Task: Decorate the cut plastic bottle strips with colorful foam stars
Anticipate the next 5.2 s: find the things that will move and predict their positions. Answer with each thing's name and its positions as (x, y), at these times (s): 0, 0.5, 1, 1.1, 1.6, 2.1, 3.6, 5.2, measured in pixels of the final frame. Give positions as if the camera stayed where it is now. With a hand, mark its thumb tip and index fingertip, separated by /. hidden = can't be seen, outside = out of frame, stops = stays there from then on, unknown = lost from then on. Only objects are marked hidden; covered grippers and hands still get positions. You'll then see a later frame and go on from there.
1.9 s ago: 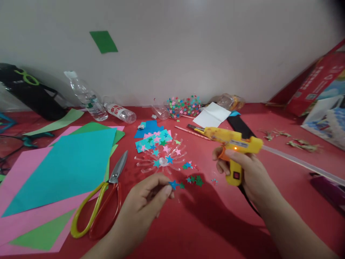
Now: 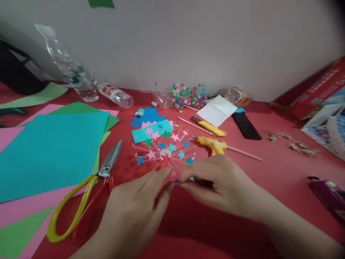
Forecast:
blue foam star: (177, 181) (178, 178) (175, 178) (175, 177) (176, 177) (175, 177) (173, 174) (170, 183)
cut plastic bottle with star-tipped strips: (165, 153) (165, 152) (166, 152) (165, 153) (165, 153) (166, 153) (172, 156) (175, 156)
left hand: (166, 183)/(172, 172) (166, 179)/(174, 173) (166, 180)/(175, 172) (167, 181)/(176, 173) (168, 183)/(176, 174) (170, 181)/(176, 175) (171, 174)/(170, 176) (168, 177)/(169, 169)
right hand: (185, 183)/(183, 190) (187, 179)/(183, 186) (186, 178)/(183, 187) (186, 177)/(183, 188) (185, 177)/(182, 184) (181, 177)/(177, 176) (182, 176)/(175, 176) (189, 171)/(181, 171)

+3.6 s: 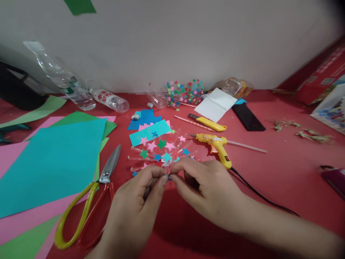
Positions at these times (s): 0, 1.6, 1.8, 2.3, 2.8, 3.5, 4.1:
blue foam star: (169, 177) (164, 187) (164, 187) (164, 187) (164, 187) (179, 171) (179, 164)
cut plastic bottle with star-tipped strips: (167, 159) (168, 159) (166, 159) (166, 161) (168, 163) (170, 167) (160, 166)
left hand: (166, 177)/(166, 179) (162, 181)/(164, 172) (157, 180)/(161, 174) unknown
right hand: (177, 179)/(170, 179) (181, 174)/(175, 174) (180, 184)/(173, 182) (200, 142)/(191, 143) (189, 134)/(187, 129) (185, 135)/(180, 136) (191, 175)/(187, 172)

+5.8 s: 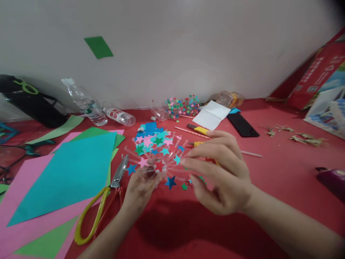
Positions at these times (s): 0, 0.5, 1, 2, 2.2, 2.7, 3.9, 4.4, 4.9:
blue foam star: (170, 182) (165, 187) (175, 181) (182, 193) (180, 194) (177, 191) (181, 173) (184, 167) (183, 167)
cut plastic bottle with star-tipped strips: (158, 163) (161, 164) (163, 166) (167, 172) (166, 172) (165, 169) (165, 162) stops
left hand: (162, 171)/(156, 168) (155, 164)/(155, 166) unknown
right hand: (194, 168)/(184, 165) (181, 145)/(177, 140) (181, 155)/(174, 150) (182, 151)/(179, 147) (183, 154)/(177, 150) (180, 152)/(175, 149) (177, 141)/(173, 145) (178, 135)/(174, 140) (198, 163)/(198, 164)

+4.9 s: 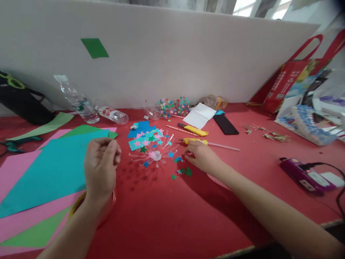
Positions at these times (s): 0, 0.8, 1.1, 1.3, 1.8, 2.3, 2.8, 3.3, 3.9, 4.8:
yellow hot glue gun: (198, 142) (198, 142) (198, 142) (198, 142) (198, 142) (198, 145) (209, 132) (199, 168) (198, 170) hidden
red foam star: hidden (178, 168) (179, 164) (177, 164) (177, 169) (179, 173) (144, 156) (154, 161) stops
left hand: (116, 144)/(115, 146) (180, 172)/(180, 181) (179, 163)/(179, 176) (179, 165)/(178, 178) (180, 167)/(177, 177) (180, 172)/(177, 182) (144, 159)/(145, 165) (152, 165)/(155, 171) (154, 168)/(158, 176) (154, 168)/(158, 177)
right hand: (186, 156)/(186, 157) (181, 168)/(178, 172) (181, 168)/(182, 175) (180, 170)/(180, 178) (179, 172)/(173, 173) (197, 151)/(204, 154) (205, 142)/(203, 144) (190, 179)/(191, 177) (187, 180)/(197, 184) unknown

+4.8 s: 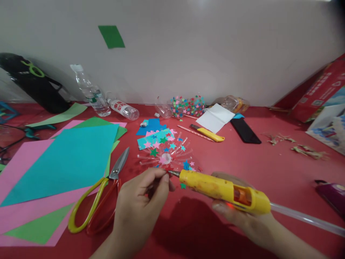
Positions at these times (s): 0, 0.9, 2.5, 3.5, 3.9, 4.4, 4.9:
yellow hot glue gun: hidden (227, 193) (213, 150) stops
red foam star: (168, 170) (168, 170) (189, 183) (182, 174) (181, 174) (181, 172) (179, 172)
left hand: (166, 176)/(170, 188) (165, 177)/(170, 188) (186, 183)/(187, 193) (171, 180)/(176, 168) (172, 189)/(177, 170) (174, 188)/(179, 168) (175, 183)/(180, 171)

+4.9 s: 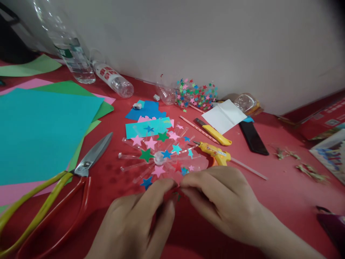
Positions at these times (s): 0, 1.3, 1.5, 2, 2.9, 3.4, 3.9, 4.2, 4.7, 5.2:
cut plastic bottle with star-tipped strips: (159, 157) (160, 159) (160, 160) (163, 159) (164, 157) (166, 158) (165, 158) (164, 158) (168, 160) (168, 160)
red foam star: (177, 187) (172, 183) (173, 184) (172, 183) (174, 182) (174, 183) (176, 179) (172, 183) (180, 184) (180, 184)
left hand: (169, 202)/(178, 183) (171, 188)/(170, 178) (172, 188)/(170, 180) (175, 191)/(167, 178) (179, 190)/(170, 177) (178, 192)/(168, 180) (173, 189)/(171, 179) (169, 191)/(173, 181) (168, 199)/(172, 182) (152, 167)/(153, 142)
right hand: (188, 185)/(183, 190) (186, 206)/(176, 186) (191, 214)/(175, 186) (189, 216)/(174, 186) (191, 209)/(176, 182) (187, 213)/(174, 185) (186, 191)/(183, 178) (183, 190)/(177, 176) (184, 190)/(180, 176) (187, 191)/(184, 174)

